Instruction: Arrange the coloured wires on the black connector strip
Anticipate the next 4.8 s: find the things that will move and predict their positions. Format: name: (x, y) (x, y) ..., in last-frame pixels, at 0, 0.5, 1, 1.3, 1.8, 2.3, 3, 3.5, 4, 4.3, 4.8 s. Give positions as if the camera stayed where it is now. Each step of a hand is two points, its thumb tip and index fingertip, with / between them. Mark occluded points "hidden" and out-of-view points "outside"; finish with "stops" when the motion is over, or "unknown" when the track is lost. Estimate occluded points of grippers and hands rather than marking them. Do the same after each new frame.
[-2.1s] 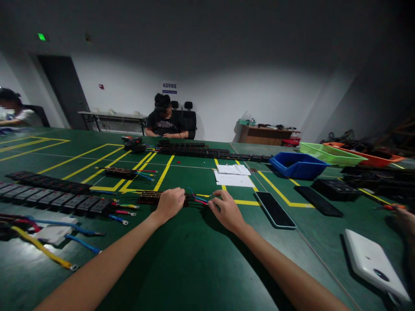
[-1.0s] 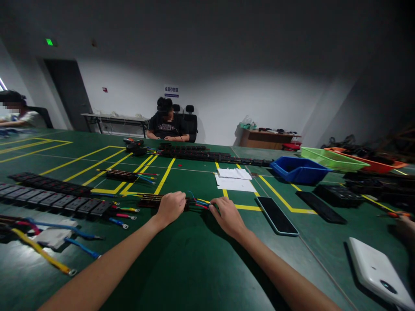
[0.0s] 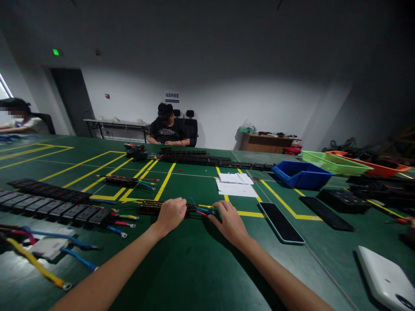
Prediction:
right hand: (210, 214)/(212, 209) (211, 214)/(211, 218) (211, 216)/(211, 212) (211, 215)/(210, 216) (210, 215)/(211, 213) (211, 214)/(211, 215) (210, 217)/(211, 214) (212, 212)/(210, 216) (213, 212)/(212, 211) stops

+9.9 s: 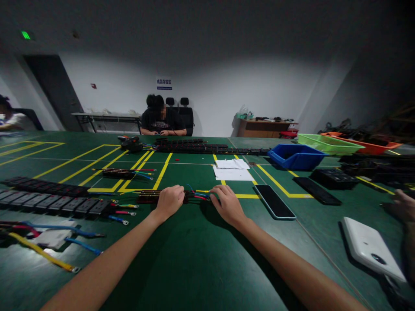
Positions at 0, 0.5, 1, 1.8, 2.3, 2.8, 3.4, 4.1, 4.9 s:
right hand: (212, 195)/(209, 193) (210, 197)/(209, 196) (213, 195)/(212, 192) (214, 194)/(212, 190) (210, 199)/(208, 203) (209, 200)/(208, 203) (210, 200)/(208, 198) stops

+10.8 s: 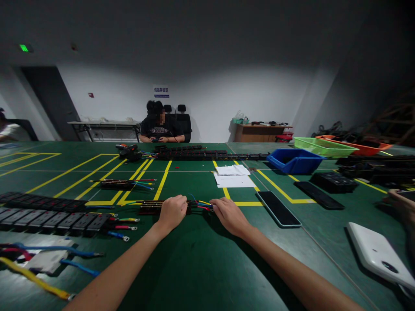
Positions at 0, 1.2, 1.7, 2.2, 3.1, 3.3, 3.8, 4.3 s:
right hand: (214, 206)/(210, 205) (214, 207)/(214, 210) (213, 209)/(214, 211) (212, 208)/(211, 213) (213, 208)/(213, 212) (215, 207)/(213, 205) (213, 209)/(212, 205) (213, 209)/(213, 212)

